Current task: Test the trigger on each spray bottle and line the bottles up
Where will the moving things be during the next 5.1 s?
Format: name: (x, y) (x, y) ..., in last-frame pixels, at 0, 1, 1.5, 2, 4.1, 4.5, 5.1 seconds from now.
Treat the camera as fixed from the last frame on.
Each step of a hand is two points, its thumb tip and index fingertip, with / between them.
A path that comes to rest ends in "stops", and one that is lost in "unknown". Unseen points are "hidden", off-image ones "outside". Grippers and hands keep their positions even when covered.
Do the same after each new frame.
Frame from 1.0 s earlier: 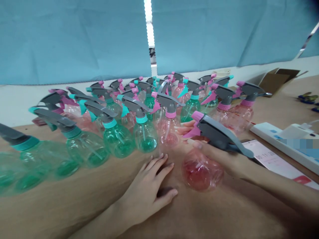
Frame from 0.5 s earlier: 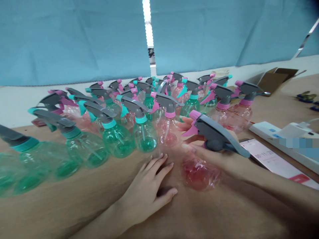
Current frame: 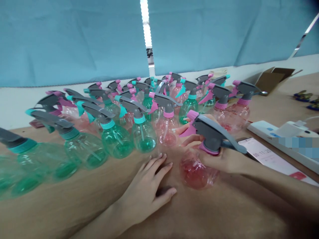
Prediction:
pink spray bottle with grey trigger head: (203, 154) (202, 154) (204, 153) hidden hidden (209, 154) (209, 159)
right hand: (191, 149)/(186, 125) (188, 150)/(187, 150) (193, 149)/(187, 146) unknown

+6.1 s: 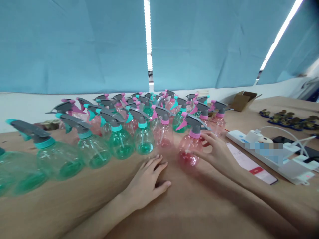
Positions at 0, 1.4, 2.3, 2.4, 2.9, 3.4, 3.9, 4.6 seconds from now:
pink spray bottle with grey trigger head: (192, 142) (186, 122) stops
pink spray bottle with grey trigger head: (202, 117) (202, 117) (219, 150) (218, 156) (195, 165) (188, 162) (190, 151) (187, 149)
left hand: (169, 183)/(168, 165) (167, 179)/(168, 164) (194, 184)/(184, 154) (199, 188)/(185, 153) (192, 192)/(182, 161) (188, 196)/(178, 159) (168, 193)/(166, 161) (168, 193)/(167, 164)
right hand: (190, 150)/(193, 137) (208, 125)/(209, 123) (206, 161)/(214, 147) (202, 172)/(211, 155) (188, 168)/(181, 146) (174, 151)/(174, 145) (177, 143)/(184, 148) (175, 144)/(173, 142)

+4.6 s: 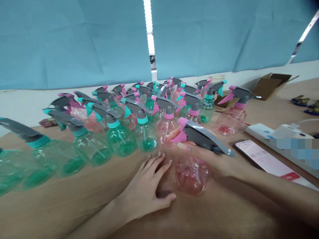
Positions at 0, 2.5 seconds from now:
right hand: (179, 146)/(176, 143) (182, 142)/(186, 142)

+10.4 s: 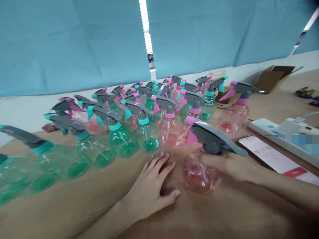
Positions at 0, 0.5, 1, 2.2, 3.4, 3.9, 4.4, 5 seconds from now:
pink spray bottle with grey trigger head: (205, 159) (204, 158) (204, 158) (217, 116) (218, 112) stops
pink spray bottle with grey trigger head: (237, 109) (237, 109) (237, 109) (237, 109) (237, 109) (234, 107) (260, 101) (214, 156)
left hand: (177, 194)/(175, 166) (177, 193)/(176, 165) (177, 191)/(176, 164) (213, 184)/(216, 167) (219, 169)/(229, 164) (233, 169)/(254, 168) (232, 168)/(251, 167) (224, 181)/(208, 143)
right hand: (195, 154)/(204, 160) (193, 152)/(202, 160) (182, 153)/(194, 152) (212, 117)/(221, 104) (240, 109)/(244, 109) (232, 98)/(231, 100) (260, 92)/(262, 92) (215, 156)/(216, 144)

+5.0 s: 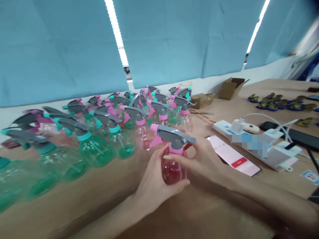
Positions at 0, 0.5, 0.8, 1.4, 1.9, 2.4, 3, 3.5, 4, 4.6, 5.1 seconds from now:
pink spray bottle with grey trigger head: (174, 158) (145, 174) (142, 174) (152, 165) (153, 161) (156, 162) (152, 162) (155, 160) stops
left hand: (183, 180)/(170, 147) (158, 200)/(152, 161) (159, 201)/(149, 161) (151, 192)/(148, 164) (147, 189)/(148, 169) stops
right hand: (169, 158)/(174, 148) (124, 176)/(116, 147) (120, 169)/(113, 154) (139, 158)/(137, 153) (142, 156)/(140, 158) (143, 154)/(142, 154) (140, 151)/(143, 152) (139, 155)/(146, 155) (140, 156)/(143, 155) (151, 156)/(152, 160) (155, 156)/(159, 162)

